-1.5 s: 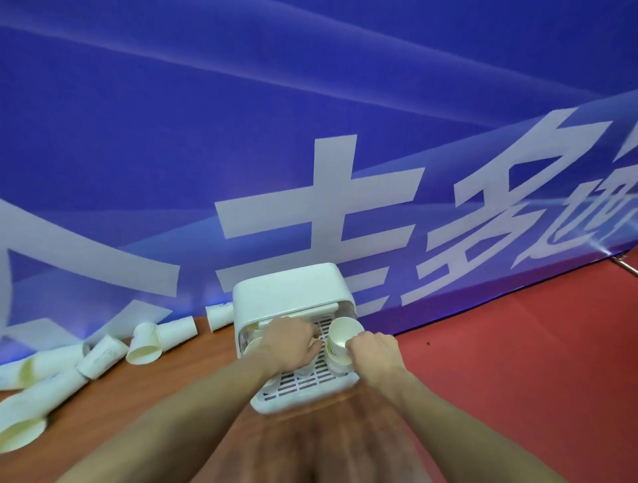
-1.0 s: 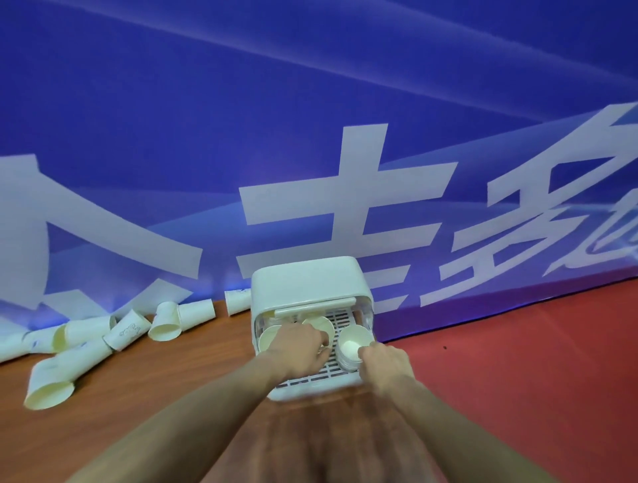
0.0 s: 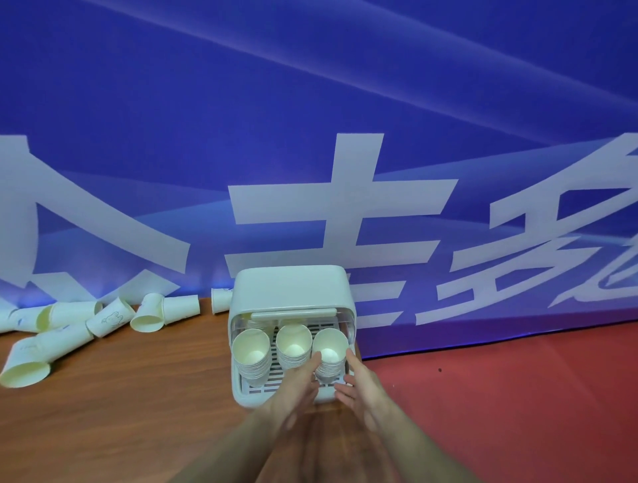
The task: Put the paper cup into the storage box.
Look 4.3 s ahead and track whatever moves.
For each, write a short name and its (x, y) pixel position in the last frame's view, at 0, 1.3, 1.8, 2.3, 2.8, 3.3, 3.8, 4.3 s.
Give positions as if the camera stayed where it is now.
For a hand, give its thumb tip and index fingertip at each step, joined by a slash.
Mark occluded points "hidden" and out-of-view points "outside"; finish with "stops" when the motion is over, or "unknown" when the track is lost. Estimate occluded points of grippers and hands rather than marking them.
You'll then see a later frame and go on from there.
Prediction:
white paper cup: (5, 320) (5, 320) (5, 320) (5, 320) (5, 320) (5, 320) (5, 320) outside
left hand: (324, 355)/(326, 368) (341, 342)/(321, 334) (335, 350)/(323, 338) (317, 352)/(322, 365) (150, 307)/(142, 312) outside outside outside
right hand: (344, 352)/(341, 361) (333, 314)/(328, 321) (327, 325)/(325, 328) (320, 335)/(320, 351) (186, 293)/(196, 304) outside outside outside

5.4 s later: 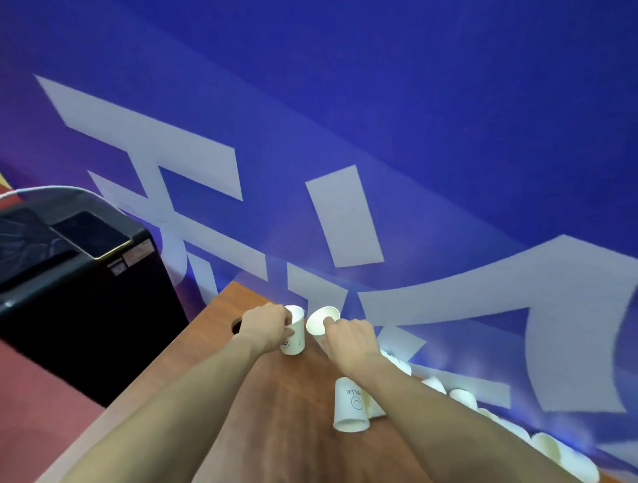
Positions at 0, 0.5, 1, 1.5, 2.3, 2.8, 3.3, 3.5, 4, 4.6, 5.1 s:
white paper cup: (293, 330) (362, 382) outside outside outside outside outside hidden hidden hidden hidden
white paper cup: (323, 327) (407, 380) outside outside outside outside outside outside outside outside outside
left hand: (290, 326)/(284, 324) (357, 386)/(347, 386) outside outside outside outside outside outside outside outside outside
right hand: (325, 329)/(330, 321) (419, 409)/(434, 434) outside outside outside outside outside outside outside outside outside

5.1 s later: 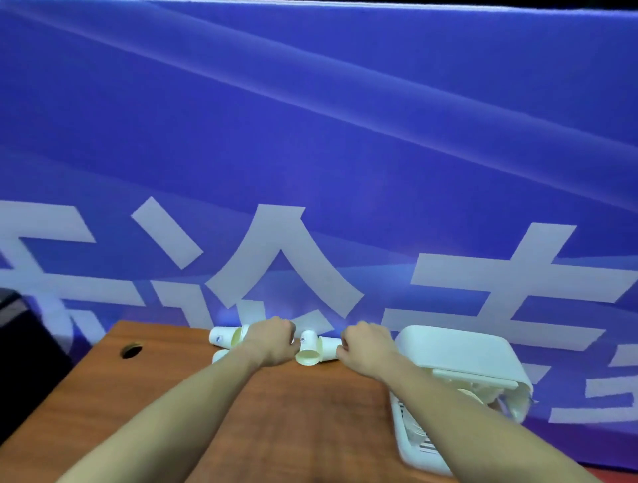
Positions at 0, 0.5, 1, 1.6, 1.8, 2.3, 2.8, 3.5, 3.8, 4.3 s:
white paper cup: (220, 356) (220, 356) (220, 356) (222, 363) (222, 362) (217, 352) (242, 346) (385, 359) (475, 390) (525, 434)
white paper cup: (247, 358) (247, 358) (247, 358) (241, 357) (244, 358) (253, 351) (280, 339) (425, 360) (519, 396) (582, 447)
left hand: (296, 340)/(287, 343) (202, 353)/(195, 356) (199, 361)/(192, 360) (213, 369)/(208, 368) (210, 364)/(206, 367) (201, 343)/(197, 352) (224, 334)/(220, 339) (368, 340)/(358, 349) (450, 378)/(442, 385) (504, 438)/(509, 452)
right hand: (342, 345)/(352, 350) (251, 344)/(259, 347) (229, 346)/(239, 347) (228, 352)/(241, 352) (237, 351)/(243, 354) (260, 337)/(263, 337) (292, 333)/(295, 334) (449, 360)/(456, 369) (552, 403)/(562, 417) (619, 455)/(628, 469)

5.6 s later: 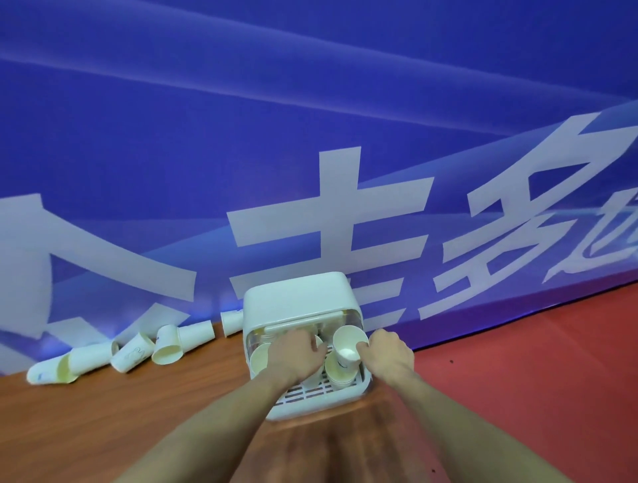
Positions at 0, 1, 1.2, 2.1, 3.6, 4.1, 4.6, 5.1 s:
white paper cup: (348, 345) (339, 371) stops
white paper cup: (52, 371) (52, 371) (52, 371) (52, 371) (46, 361) (14, 365) (16, 358) (155, 323)
white paper cup: (93, 358) (93, 358) (93, 358) (93, 358) (80, 359) (51, 355) (59, 343) (189, 317)
left hand: (323, 342)/(307, 361) (284, 344)/(268, 359) (242, 326)/(225, 339) outside (44, 363)/(34, 376) outside outside (127, 329)/(108, 340)
right hand: (366, 343)/(374, 350) (327, 326)/(336, 332) (288, 309)/(300, 319) (35, 354)/(46, 363) (67, 354)/(82, 356) (54, 348)/(61, 349) (68, 338)/(74, 342) (200, 313)/(206, 326)

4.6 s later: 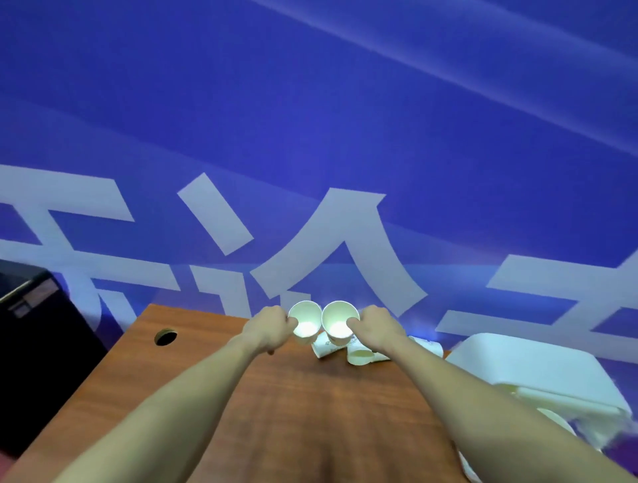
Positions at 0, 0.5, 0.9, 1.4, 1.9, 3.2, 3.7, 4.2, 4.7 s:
white paper cup: (305, 321) (446, 345) (596, 387) outside (631, 474) hidden hidden hidden hidden
white paper cup: (340, 322) (480, 352) (635, 402) outside outside (600, 469) hidden hidden hidden
left hand: (287, 322)/(281, 331) (420, 340)/(412, 345) (557, 374)/(554, 384) (637, 449)/outside (592, 464)/outside (579, 471)/(564, 479) (537, 418)/(524, 436) (388, 351)/(377, 363) (344, 332)/(331, 340)
right hand: (356, 323)/(368, 330) (502, 355)/(521, 375) outside outside outside (629, 474)/outside (566, 430)/(580, 453) (461, 356)/(474, 367) (380, 348)/(391, 357)

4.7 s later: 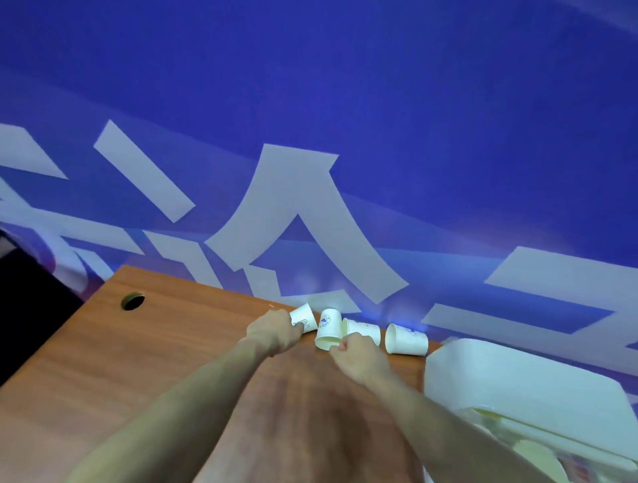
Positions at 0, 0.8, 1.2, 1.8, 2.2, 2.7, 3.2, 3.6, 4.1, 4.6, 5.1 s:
white paper cup: (302, 319) (306, 305) (300, 318) (328, 350) (494, 407) outside outside outside outside outside hidden
white paper cup: (329, 330) (333, 330) (329, 328) (393, 350) (549, 396) outside outside outside outside outside outside
left hand: (299, 322)/(286, 328) (310, 307)/(302, 310) (290, 313)/(284, 314) (309, 340)/(302, 347) (451, 380)/(449, 396) (620, 431)/(605, 453) outside outside outside (571, 477)/outside outside
right hand: (335, 345)/(345, 358) (331, 336)/(328, 344) (331, 333)/(335, 342) (407, 366)/(419, 370) (578, 426)/(584, 437) outside outside outside outside outside outside

